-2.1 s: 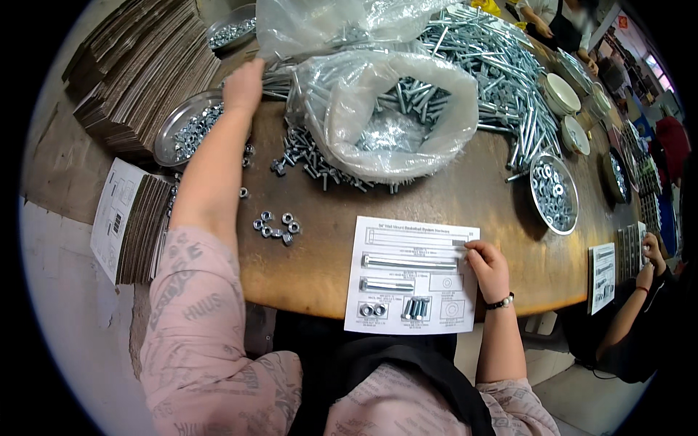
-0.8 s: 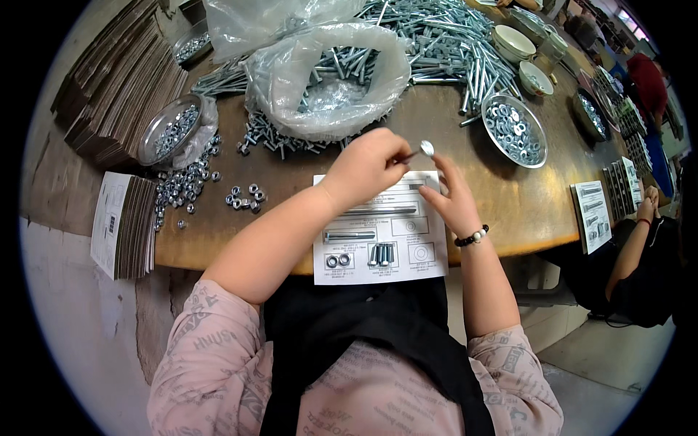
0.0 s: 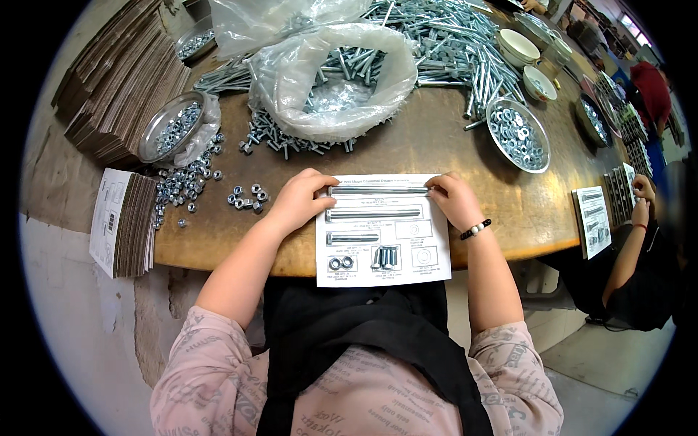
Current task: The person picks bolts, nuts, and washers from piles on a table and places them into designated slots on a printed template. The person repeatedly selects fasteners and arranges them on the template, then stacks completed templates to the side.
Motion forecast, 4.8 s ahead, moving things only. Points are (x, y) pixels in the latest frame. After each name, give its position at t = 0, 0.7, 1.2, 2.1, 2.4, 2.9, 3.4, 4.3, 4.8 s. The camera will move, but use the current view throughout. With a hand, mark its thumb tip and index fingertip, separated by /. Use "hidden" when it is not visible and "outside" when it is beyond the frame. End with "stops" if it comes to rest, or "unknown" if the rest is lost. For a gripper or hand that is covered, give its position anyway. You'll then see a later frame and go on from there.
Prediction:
stack of washers: hidden hidden (514, 133) (397, 230) (390, 232) (402, 231) (400, 224) hidden hidden
left hand: (331, 200)/(333, 184) (327, 202)/(328, 191) (326, 203)/(328, 192) (388, 246)/(401, 213) (382, 247)/(387, 200) (397, 247)/(406, 215) (393, 239)/(403, 215) (374, 270)/(388, 243) (387, 270)/(392, 242)
right hand: (429, 193)/(428, 187) (514, 139)/(516, 132) (513, 135)/(512, 127) (404, 226)/(397, 210) (400, 232)/(395, 225) (407, 227)/(402, 216) (510, 144)/(513, 134) (409, 249)/(407, 239) (405, 251)/(402, 243)

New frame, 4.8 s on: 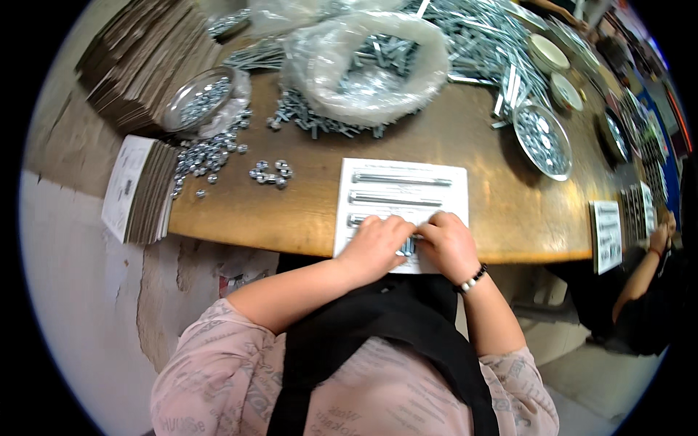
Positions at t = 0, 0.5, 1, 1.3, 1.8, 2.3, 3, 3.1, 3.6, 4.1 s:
printed template card: (126, 186) (126, 186) (126, 188) (129, 190) (334, 173) (404, 214) stops
pair of hex nuts: hidden hidden hidden hidden hidden hidden hidden hidden (254, 181) (338, 224)
left hand: (402, 258)/(411, 230) (203, 158)/(181, 137) (141, 186)/(133, 175) (141, 195)/(134, 178) (333, 235)/(351, 210) (340, 198)/(331, 173) (287, 186)/(280, 162) (268, 185)/(260, 163) (261, 191)/(259, 171) (331, 229)/(337, 214)
right hand: (422, 241)/(420, 233) (449, 221)/(449, 210) (441, 214)/(439, 203) (444, 216)/(442, 204) (454, 192)/(438, 169) (466, 214)/(469, 191) (469, 209)/(476, 187) (450, 202)/(455, 180) (390, 176)/(387, 160) (466, 182)/(466, 170)

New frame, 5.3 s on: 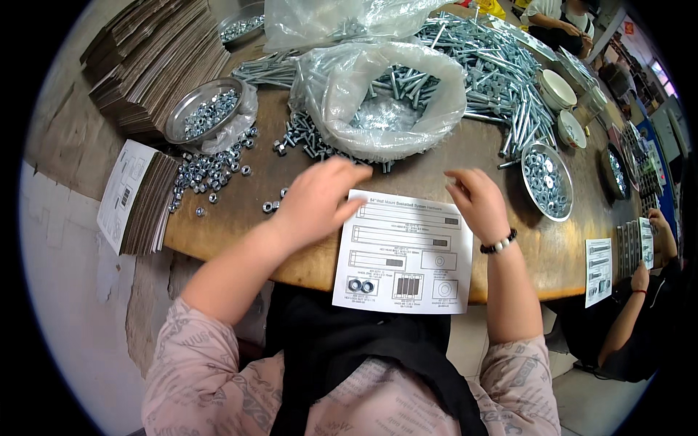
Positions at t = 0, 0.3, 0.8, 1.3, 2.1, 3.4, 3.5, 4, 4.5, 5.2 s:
short hex bolt: hidden hidden hidden (374, 241) (377, 262) stops
medium-length hex bolt: hidden hidden hidden hidden (508, 144) (400, 237) stops
left hand: (362, 202)/(368, 172) (379, 107)/(382, 102) (379, 98)/(381, 93) (353, 244)/(357, 231) (359, 266)/(363, 257) (354, 241)/(359, 227) (351, 242)/(355, 227) (291, 109)/(290, 100) (280, 89)/(280, 89) (381, 150)/(395, 120)
right hand: (450, 186)/(449, 174) (413, 90)/(407, 83) (410, 89)/(406, 87) (463, 96)/(459, 89) (502, 153)/(501, 152) (448, 247)/(447, 238) (449, 245)/(449, 238) (468, 237)/(467, 228) (472, 241)/(471, 232) (444, 198)/(455, 169)

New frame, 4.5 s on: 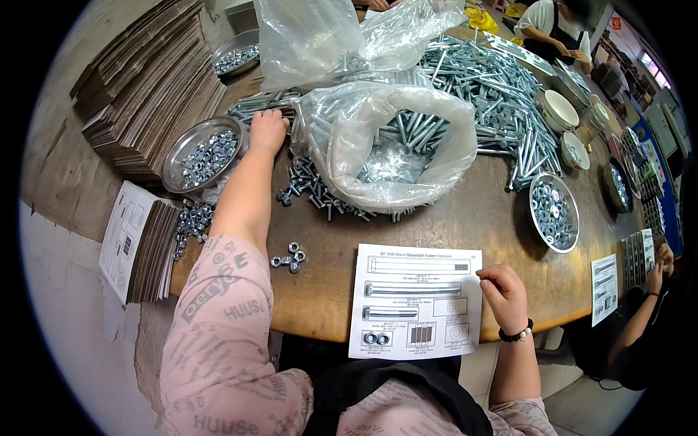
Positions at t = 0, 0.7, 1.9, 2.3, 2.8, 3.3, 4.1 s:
long hex bolt: hidden (344, 207) (417, 260) stops
bunch of small bolts: hidden hidden hidden hidden (331, 225) (337, 219) (423, 335)
left hand: (281, 127)/(280, 126) (394, 211)/(408, 178) (339, 225)/(337, 212) (323, 216)/(318, 192) (334, 233)/(330, 214) (335, 225)/(330, 219) (410, 333)/(417, 318)
right hand: (482, 285)/(481, 277) (458, 256)/(469, 228) (464, 248)/(462, 240) (404, 221)/(395, 209) (403, 227)/(401, 211) (429, 264)/(433, 255) (436, 343)/(431, 336)

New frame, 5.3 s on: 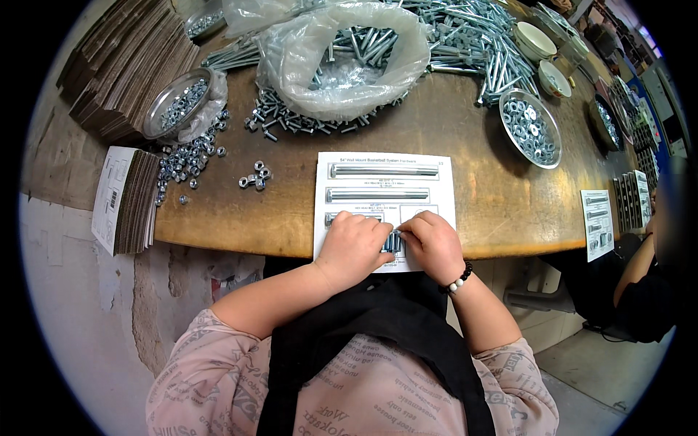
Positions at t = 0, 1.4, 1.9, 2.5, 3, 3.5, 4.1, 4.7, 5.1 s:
printed template card: (384, 211) (384, 211) (384, 211) (384, 211) (384, 211) (384, 211) (384, 211) (387, 213) (411, 216)
pair of hex nuts: hidden hidden hidden hidden hidden hidden hidden (342, 247) (370, 248)
short hex bolt: (351, 219) (351, 219) (351, 219) (351, 219) (351, 219) (351, 219) (351, 219) (355, 220) (384, 221)
medium-length hex bolt: (377, 194) (377, 194) (377, 194) (377, 194) (377, 194) (377, 194) (377, 194) (378, 195) (403, 197)
long hex bolt: (384, 170) (384, 170) (384, 170) (384, 170) (384, 170) (384, 170) (384, 170) (384, 171) (408, 174)
bunch of small bolts: (393, 241) (392, 244) (392, 244) (392, 244) hidden hidden (396, 242) (391, 242) (418, 244)
stack of washers: hidden hidden (528, 130) (426, 215) (423, 227) hidden hidden (429, 245) (446, 246)
left hand: (389, 258)/(389, 230) (374, 242)/(378, 222) (372, 239)/(376, 220) (419, 238)/(437, 196) (419, 240)/(434, 220) (418, 246)/(431, 236) (381, 258)/(393, 228) (297, 186)/(309, 180) (331, 183)/(344, 178)
right hand: (404, 234)/(405, 230) (520, 136)/(517, 124) (523, 130)/(525, 125) (428, 211)/(426, 195) (481, 208)/(475, 200) (492, 218)/(486, 211) (404, 255)/(403, 229) (454, 271)/(459, 253) (461, 270)/(465, 255)

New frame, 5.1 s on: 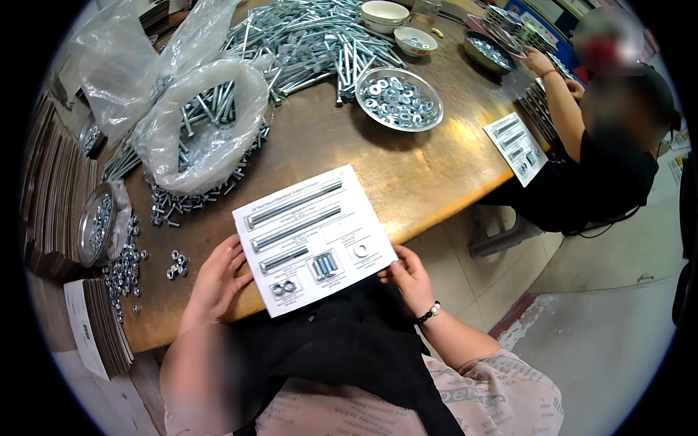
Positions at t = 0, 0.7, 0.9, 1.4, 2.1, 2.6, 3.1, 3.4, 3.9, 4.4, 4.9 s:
printed template card: (314, 240) (447, 193) (454, 188) (455, 187) (505, 157) (515, 152) (505, 157) stops
pair of hex nuts: (284, 288) (442, 224) (452, 219) (452, 218) (508, 175) (520, 173) (510, 179) stops
short hex bolt: (284, 259) (439, 201) (449, 196) (449, 195) (503, 160) (515, 159) (505, 165) stops
medium-length hex bolt: (297, 228) (443, 177) (451, 174) (450, 173) (503, 146) (511, 143) (502, 150) stops
long hex bolt: (294, 204) (436, 159) (444, 156) (445, 155) (498, 131) (505, 129) (494, 137) stops
bunch of small bolts: (324, 265) (468, 207) (477, 203) (477, 199) (523, 167) (530, 166) (522, 176) stops
stack of washers: (361, 251) (486, 197) (493, 193) (494, 190) (533, 163) (539, 162) hidden hidden hidden hidden hidden
printed template card: (83, 327) (83, 327) (83, 327) (83, 327) (83, 327) (83, 327) (83, 327) (83, 327) (88, 335) (88, 336) (80, 342)
left hand: (229, 247)/(243, 235) (411, 189)/(407, 181) (421, 185)/(417, 178) (396, 233)/(397, 199) (398, 232)/(398, 204) (403, 229)/(403, 203) (261, 250)/(255, 227) (95, 297)/(77, 292) (92, 288)/(85, 277) (93, 291)/(90, 294) (78, 298)/(75, 300)
right hand: (392, 262)/(391, 247) (473, 232)/(463, 222) (467, 228)/(460, 219) (466, 225)/(461, 217) (516, 183)/(515, 177) (519, 190)/(513, 187) (457, 191)/(452, 181) (379, 199)/(371, 191) (353, 220)/(345, 210) (325, 235)/(316, 227) (301, 248)/(293, 242)

